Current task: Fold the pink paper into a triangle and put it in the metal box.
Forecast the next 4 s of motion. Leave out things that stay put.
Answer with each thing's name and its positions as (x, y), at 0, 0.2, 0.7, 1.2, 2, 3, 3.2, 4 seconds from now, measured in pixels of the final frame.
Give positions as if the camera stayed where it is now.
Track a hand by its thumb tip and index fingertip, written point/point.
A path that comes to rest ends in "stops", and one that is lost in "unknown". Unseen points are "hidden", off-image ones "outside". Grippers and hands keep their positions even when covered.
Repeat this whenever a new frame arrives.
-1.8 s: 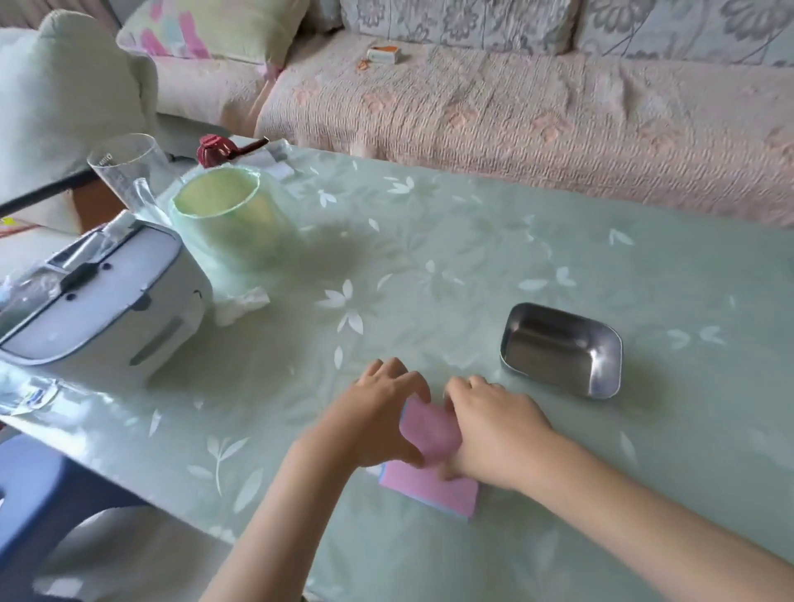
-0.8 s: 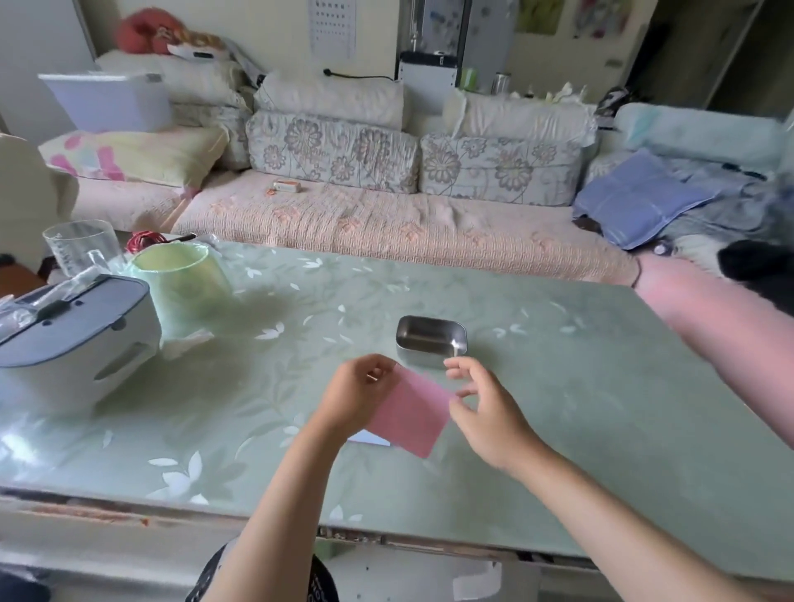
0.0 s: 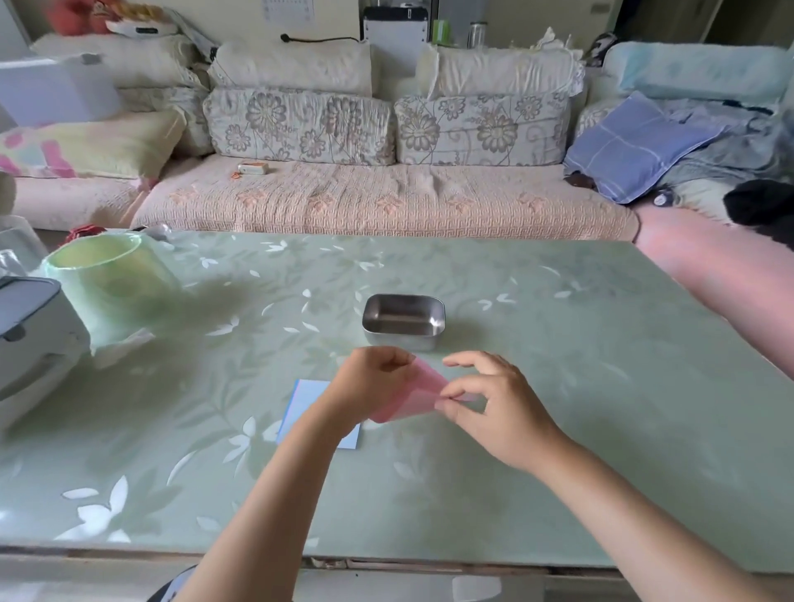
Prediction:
pink square paper: (412, 390) (424, 391) (444, 386) (438, 378) (436, 380) (438, 406) (432, 406) (436, 414)
left hand: (411, 364)/(418, 366) (424, 362)/(432, 375) (445, 382)/(444, 375) (432, 364)/(441, 375) (428, 363)/(434, 344) (424, 386)/(424, 363) (415, 396)/(425, 390) (435, 428)/(453, 414)
right hand: (438, 404)/(439, 406) (449, 393)/(450, 395) (460, 393)/(458, 368) (448, 368)/(445, 369) (447, 362)/(434, 374) (434, 380)/(424, 393) (432, 384)/(429, 401) (432, 393)/(428, 403)

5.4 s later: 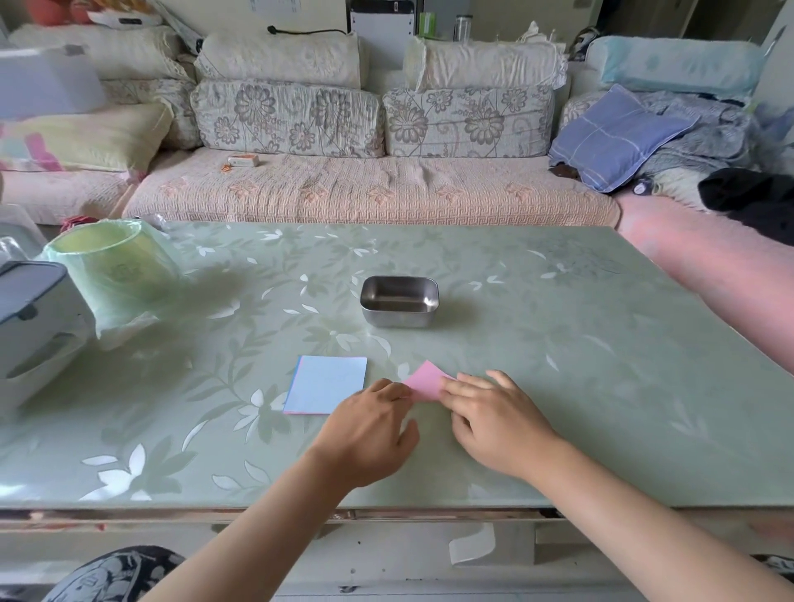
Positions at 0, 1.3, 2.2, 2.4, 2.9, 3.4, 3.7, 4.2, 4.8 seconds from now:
pink square paper: (428, 382) (439, 382) (444, 387) (444, 386) (438, 374) (434, 372) (428, 372) (402, 351) (420, 357)
left hand: (412, 417)/(412, 405) (442, 420)/(453, 391) (434, 397)/(442, 378) (437, 393)/(439, 371) (437, 374)/(439, 371) (430, 356)/(433, 361) (428, 352)/(429, 358) (392, 334)/(394, 341) (420, 348)/(418, 356)
right hand: (457, 412)/(436, 396) (467, 404)/(454, 401) (476, 388)/(471, 379) (451, 393)/(459, 379) (447, 375)/(452, 377) (440, 357)/(443, 362) (442, 363)/(446, 363) (470, 356)/(471, 355) (433, 348)/(434, 355)

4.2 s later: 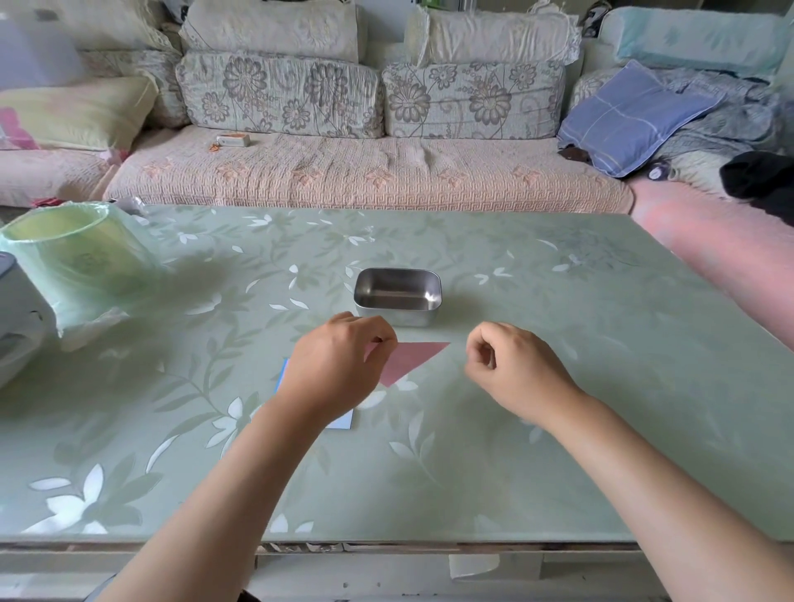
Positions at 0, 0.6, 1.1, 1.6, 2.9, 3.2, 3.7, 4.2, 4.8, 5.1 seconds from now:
pink square paper: (399, 359) (421, 365) (421, 358) (420, 378) (417, 358) (425, 357) (425, 359) (438, 373) (426, 398) (423, 400)
left hand: (389, 339)/(391, 346) (421, 356)/(419, 365) (362, 361)/(366, 362) (421, 366)/(424, 366) (426, 367)/(427, 372) (429, 357)/(429, 365) (426, 351)/(422, 373) (416, 356)/(415, 349) (402, 387)/(405, 390) (406, 389)/(409, 379)
right hand: (477, 363)/(479, 362) (435, 355)/(437, 363) (459, 341)/(462, 350) (437, 359)/(435, 364) (427, 364)/(428, 371) (426, 364)/(433, 359) (433, 354)/(432, 361) (440, 360)/(442, 369) (426, 386)/(430, 388) (415, 389)/(425, 376)

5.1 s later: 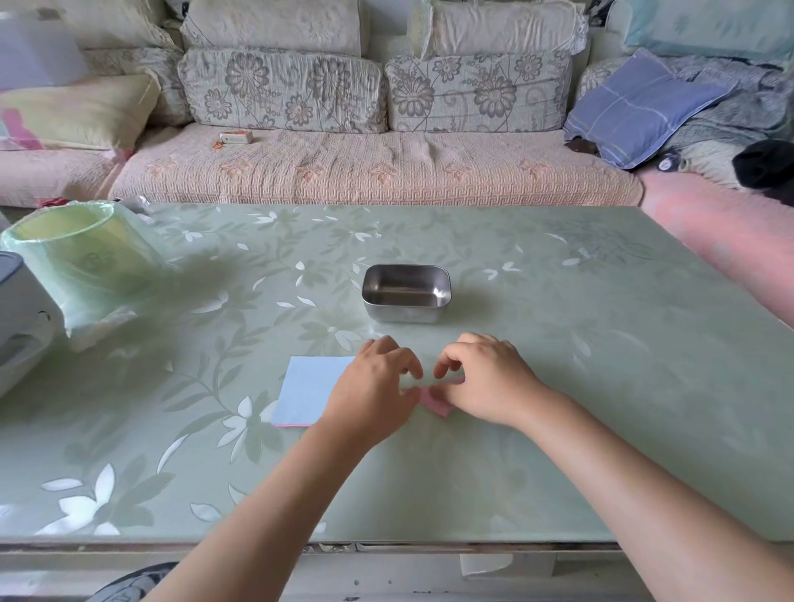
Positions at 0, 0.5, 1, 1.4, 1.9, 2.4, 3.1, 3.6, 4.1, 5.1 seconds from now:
pink square paper: (434, 398) (446, 391) (450, 390) (452, 390) (452, 389) (451, 390) (444, 394) (448, 394) (442, 395) (434, 367)
left hand: (416, 387)/(420, 377) (411, 405)/(451, 406) (425, 426)/(452, 411) (448, 423)/(460, 399) (458, 418)/(464, 392) (455, 420)/(461, 401) (459, 438)/(462, 402) (458, 436)/(456, 409) (451, 416)/(449, 368) (428, 360)/(430, 363)
right hand: (425, 387)/(436, 374) (441, 391)/(446, 375) (437, 392)/(445, 375) (442, 388)/(452, 371) (484, 368)/(461, 374) (445, 385)/(457, 369) (448, 390)/(452, 373) (474, 370)/(465, 377) (462, 377)/(453, 375) (455, 347)/(445, 355)

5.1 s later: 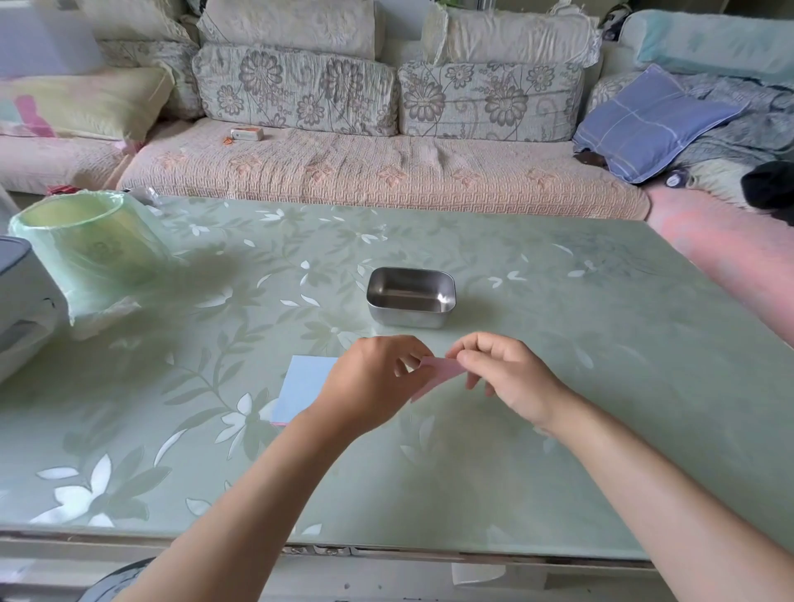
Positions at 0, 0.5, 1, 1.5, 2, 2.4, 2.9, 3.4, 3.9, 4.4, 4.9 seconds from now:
pink square paper: (437, 372) (434, 389) (427, 382) (407, 371) (416, 395) (416, 382) (421, 359) (431, 376) (441, 370) (442, 363) (447, 349)
left hand: (431, 365)/(432, 368) (430, 365)/(433, 377) (418, 360)/(423, 372) (391, 350)/(398, 362) (425, 371)/(422, 376) (396, 366)/(402, 372) (409, 342)/(419, 347) (424, 357)/(428, 363) (416, 364)/(423, 371) (424, 350)/(431, 341) (389, 362)/(396, 373)
right hand: (458, 353)/(448, 361) (446, 366)/(442, 371) (454, 371)/(456, 375) (467, 365)/(462, 367) (427, 371)/(431, 380) (438, 364)/(445, 379) (450, 352)/(449, 362) (438, 354)/(438, 360) (446, 347)/(445, 354) (446, 338)/(443, 346) (458, 324)/(455, 334)

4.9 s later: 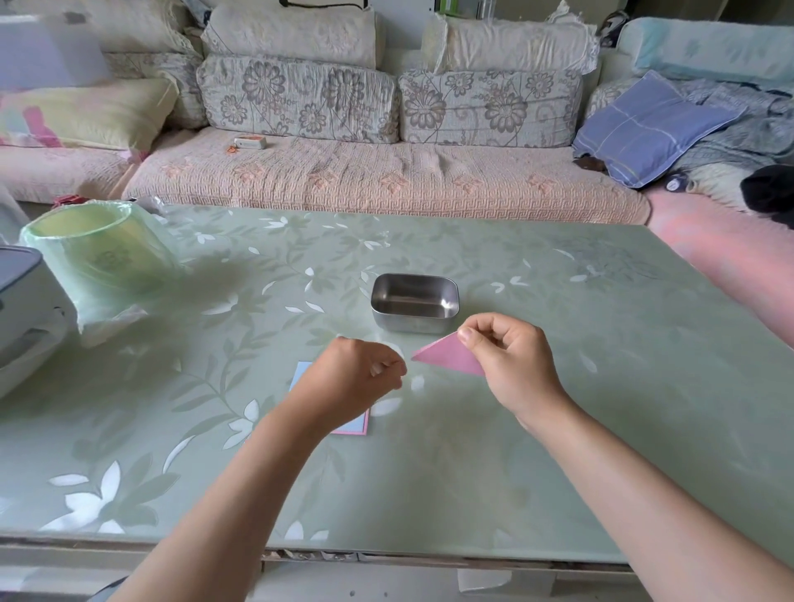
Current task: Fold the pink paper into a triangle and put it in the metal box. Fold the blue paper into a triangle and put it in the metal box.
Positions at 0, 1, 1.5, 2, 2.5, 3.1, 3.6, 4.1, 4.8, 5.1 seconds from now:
pink square paper: (452, 355) (423, 292) (409, 300) (411, 310) stops
light blue square paper: (326, 398) (326, 398) (326, 398) (326, 398) (326, 398) (318, 392) (343, 375) (380, 372) (412, 356) (418, 359)
left hand: (394, 367)/(401, 379) (368, 315)/(374, 308) (382, 326)/(383, 299) (374, 326)/(369, 290) (328, 404)/(318, 334) (323, 403)/(322, 344) (336, 349)/(335, 344) (359, 341)/(374, 334) (399, 347)/(406, 342) (419, 328)/(429, 350)
right hand: (462, 330)/(460, 340) (436, 295)/(435, 300) (433, 293)/(431, 293) (421, 287)/(424, 290) (330, 412)/(343, 365) (344, 371)/(346, 355) (376, 349)/(373, 323) (441, 382)/(411, 377) (429, 377)/(430, 373) (435, 361)/(441, 367)

